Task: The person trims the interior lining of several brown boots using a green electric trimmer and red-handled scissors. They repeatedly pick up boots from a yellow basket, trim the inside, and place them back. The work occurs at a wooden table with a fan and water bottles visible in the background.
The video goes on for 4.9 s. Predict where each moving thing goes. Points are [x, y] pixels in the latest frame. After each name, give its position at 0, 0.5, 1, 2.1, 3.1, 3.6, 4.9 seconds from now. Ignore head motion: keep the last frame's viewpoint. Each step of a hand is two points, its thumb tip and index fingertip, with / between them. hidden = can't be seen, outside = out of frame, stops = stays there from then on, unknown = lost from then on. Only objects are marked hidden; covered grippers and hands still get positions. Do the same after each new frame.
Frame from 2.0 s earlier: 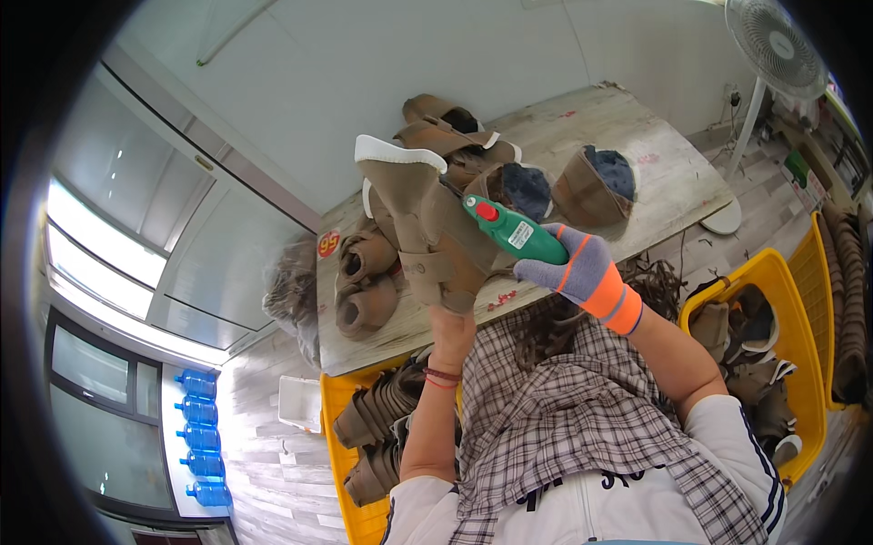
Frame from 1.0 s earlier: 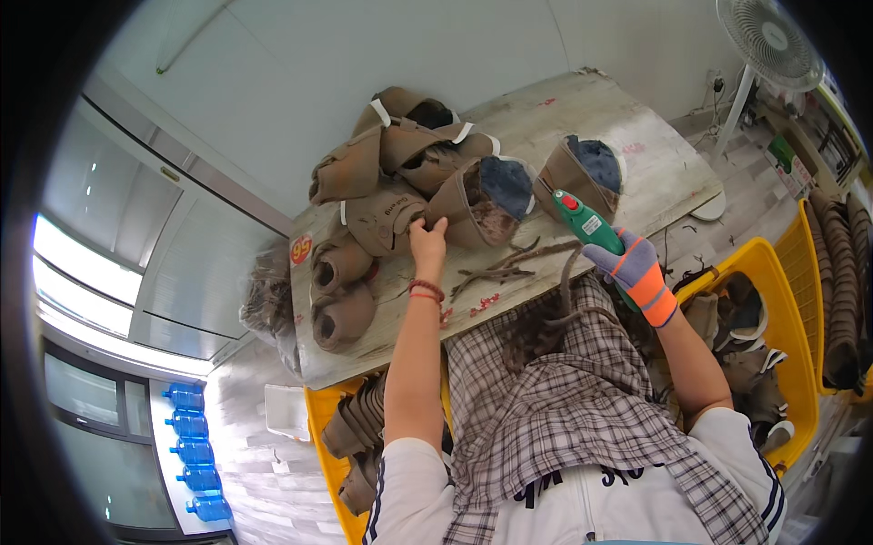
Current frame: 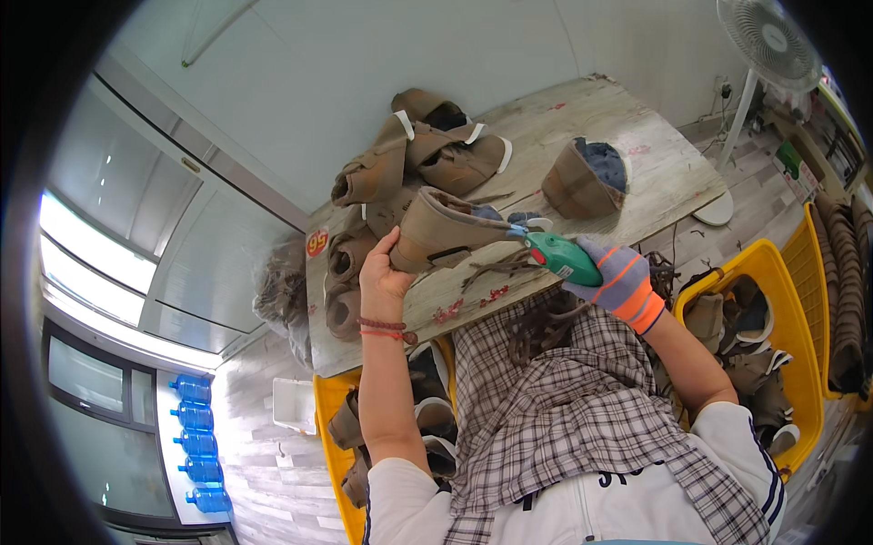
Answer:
green electric trimmer: [562, 258] [553, 256] [545, 239] [569, 208] [673, 211] [616, 231] [585, 252]
brown boot upper: [447, 229] [460, 220] [454, 198] [483, 211] [508, 142] stops
brown boot upper: [585, 180] [585, 180] [585, 180] [585, 180] [589, 180] [488, 197] [492, 215]
left hand: [395, 229]/[407, 221] [412, 231]/[423, 214] [451, 247]/[438, 222] [499, 292]/[506, 273] [554, 193]/[553, 188] [435, 192]/[452, 185] [426, 226]/[443, 208]
right hand: [569, 286]/[583, 239] [557, 285]/[572, 238] [543, 275]/[556, 233] [560, 233]/[565, 229] [663, 229]/[668, 232] [615, 260]/[634, 220] [582, 278]/[600, 239]

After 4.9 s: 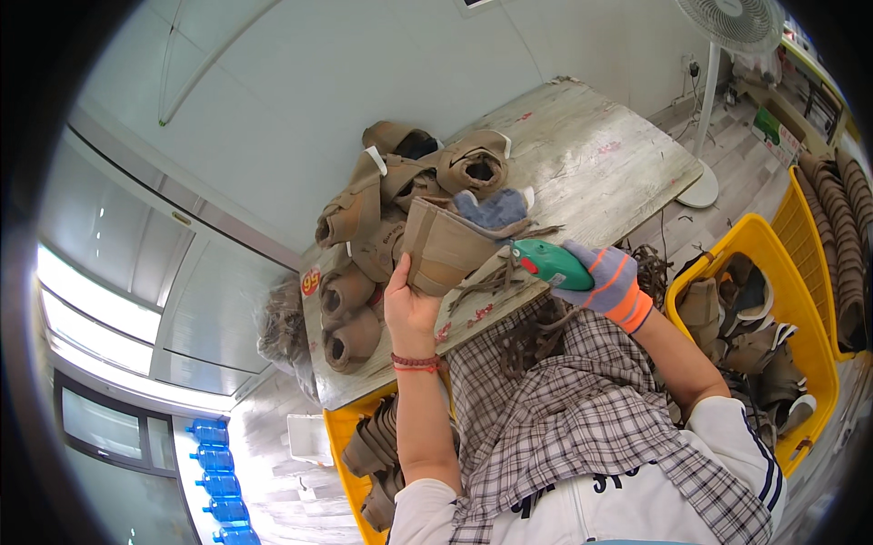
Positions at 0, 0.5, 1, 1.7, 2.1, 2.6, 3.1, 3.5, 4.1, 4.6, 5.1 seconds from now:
green electric trimmer: [551, 264] [539, 258] [536, 244] [550, 228] [587, 221] [610, 177] [597, 155] [607, 185] stops
red-handled scissors: hidden hidden hidden hidden hidden hidden hidden hidden [380, 293] [391, 316] [400, 337]
brown boot upper: [457, 241] [446, 218] [447, 213] [479, 228] [455, 245] [580, 276] [440, 291] [445, 292] [459, 275] stops
brown boot upper: [352, 341] [352, 341] [352, 341] [352, 341] [352, 341] [352, 341] [352, 341] [352, 341] [348, 335] [342, 352] [327, 368]
left hand: [403, 258]/[417, 238] [428, 271]/[421, 242] [469, 276]/[467, 264] [493, 300]/[495, 277] [473, 306]/[469, 290] [552, 317]/[559, 305] [413, 349]/[414, 333] [423, 319]/[425, 308] [357, 351]/[345, 353] [350, 367]/[336, 375] [322, 383]/[318, 393]
right hand: [559, 287]/[571, 247] [545, 287]/[553, 245] [537, 277]/[548, 241] [551, 250]/[558, 246] [583, 241]/[602, 234] [613, 196]/[622, 180] [598, 185]/[596, 167] [617, 276]/[625, 268] [396, 307]/[392, 295] [413, 316]/[408, 306] [411, 344]/[410, 323]

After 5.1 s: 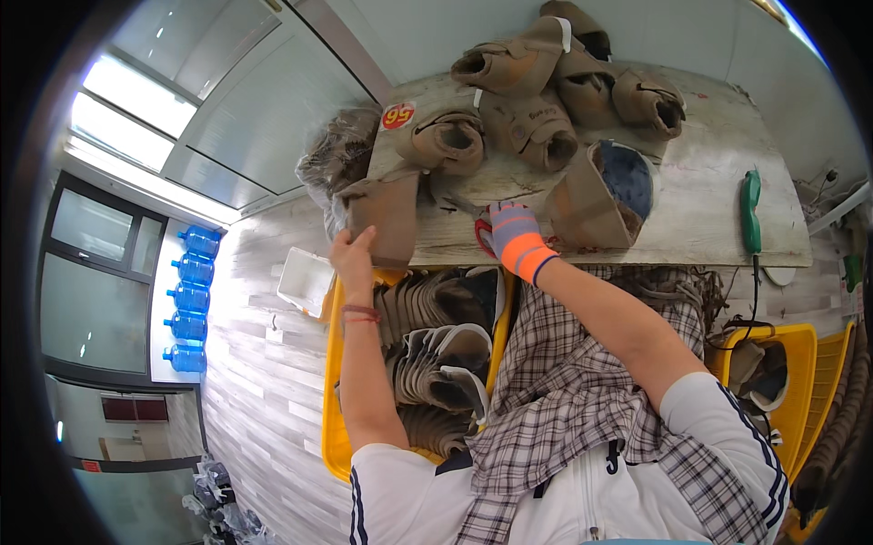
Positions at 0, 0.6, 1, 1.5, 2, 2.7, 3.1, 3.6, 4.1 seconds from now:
red-handled scissors: [482, 221] [514, 265] [612, 306] [575, 319] [557, 313] [584, 305] [590, 323] [587, 337] [560, 354]
brown boot upper: [381, 218] [386, 287] [535, 342] [530, 342] [532, 338] [536, 339] [535, 338] [528, 342] [527, 343]
left hand: [367, 233]/[357, 243] [333, 351]/[346, 330] [453, 329]/[482, 335] [487, 324]/[490, 310] [493, 318]/[496, 304] [496, 323]/[501, 301] [495, 329]/[500, 307] [469, 353]/[484, 350] [473, 360]/[482, 356]
right hand: [489, 234]/[498, 211] [536, 284]/[537, 269] [618, 320]/[625, 305] [589, 330]/[591, 311] [578, 312]/[580, 303] [595, 321]/[602, 300] [604, 334]/[607, 316] [600, 349]/[604, 327] [580, 361]/[582, 349]

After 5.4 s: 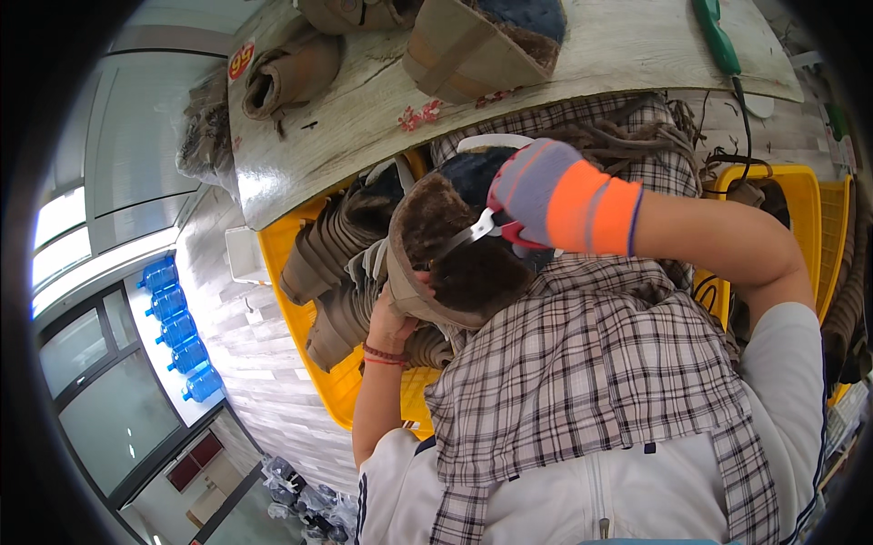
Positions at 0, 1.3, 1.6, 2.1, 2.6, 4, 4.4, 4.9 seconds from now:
red-handled scissors: [486, 226] [501, 217] [479, 239] [480, 237] [517, 194] [549, 172] [527, 188] [496, 231]
brown boot upper: [484, 45] [484, 45] [484, 45] [484, 45] [484, 45] [538, 149] [470, 242] [459, 242]
brown boot upper: [461, 238] [458, 237] [454, 235] [452, 236] [463, 231] [595, 20] stops
left hand: [408, 279]/[420, 274] [409, 272]/[415, 263] [402, 273]/[410, 264] [402, 271]/[411, 264] [420, 278]/[428, 261] [449, 182]/[466, 148] [396, 250]/[407, 235] [413, 267]/[415, 255]
right hand: [521, 225]/[519, 207] [534, 221]/[537, 204] [517, 250]/[522, 222] [528, 237]/[526, 222] [545, 209]/[544, 175] [571, 221]/[568, 176] [540, 215]/[548, 177] [521, 237]/[523, 212]

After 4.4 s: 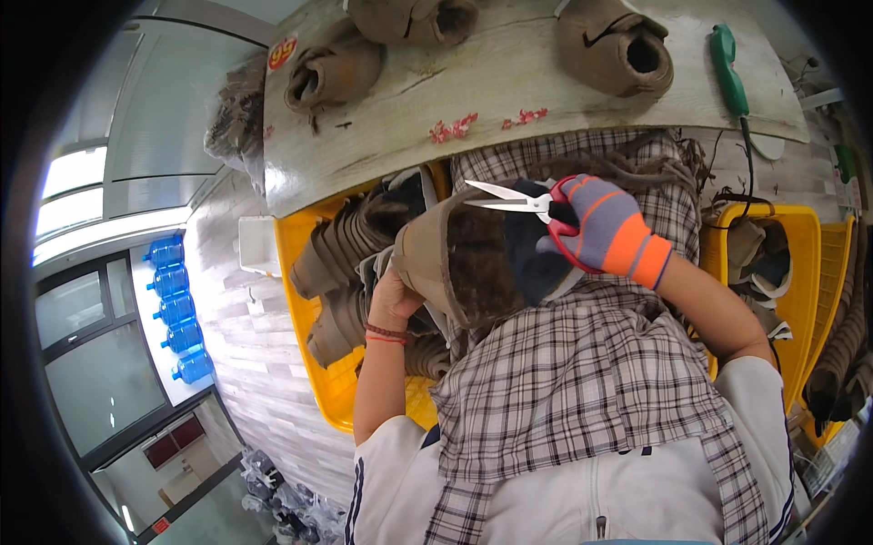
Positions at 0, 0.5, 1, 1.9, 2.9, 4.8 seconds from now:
red-handled scissors: [540, 206] [508, 243] [496, 247] [505, 255] [623, 186] [726, 109]
brown boot upper: [480, 256] [471, 255] [474, 256] [474, 254] [585, 147] [631, 55]
brown boot upper: [334, 74] [334, 74] [334, 74] [334, 74] [334, 74] [311, 81]
left hand: [411, 254]/[422, 242] [425, 273]/[427, 262] [424, 270]/[430, 262] [425, 270]/[430, 258] [502, 173]/[506, 142] [292, 110]/[267, 110]
right hand: [550, 232]/[561, 197] [531, 251]/[534, 228] [519, 249]/[521, 230] [539, 265]/[537, 244] [568, 232]/[597, 169] [713, 98]/[712, 89]

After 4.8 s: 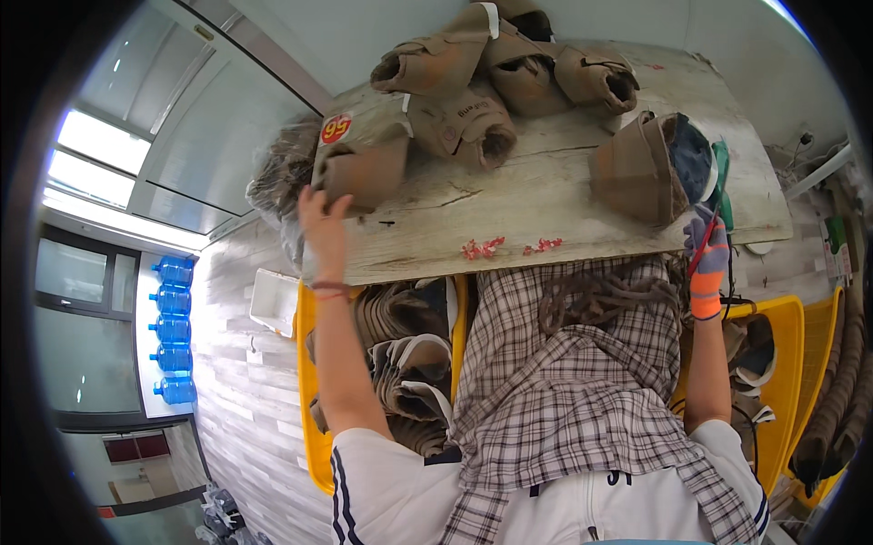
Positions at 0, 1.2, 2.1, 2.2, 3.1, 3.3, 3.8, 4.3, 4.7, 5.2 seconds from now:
red-handled scissors: [709, 229] [520, 296] [537, 312] [535, 330] [510, 351] [508, 348] [522, 357] [517, 360] [556, 334] [722, 252]
brown boot upper: [364, 172] [501, 335] [499, 341] [498, 344] [496, 346] [496, 346] [498, 345] [499, 346] [490, 334] [714, 217]
left hand: [348, 198]/[325, 190] [428, 328]/[440, 327] [426, 345]/[443, 328] [427, 351]/[445, 333] [429, 366]/[441, 351] [430, 366]/[442, 351] [431, 365]/[443, 349] [432, 365]/[443, 351] [417, 373]/[426, 351] [546, 211]/[556, 202]
right hand: [699, 222]/[699, 212] [545, 292]/[545, 278] [556, 324]/[563, 301] [554, 342]/[558, 319] [528, 355]/[533, 338] [529, 349]/[534, 337] [546, 367]/[548, 345] [538, 367]/[542, 351] [568, 351]/[568, 337] [705, 243]/[713, 237]

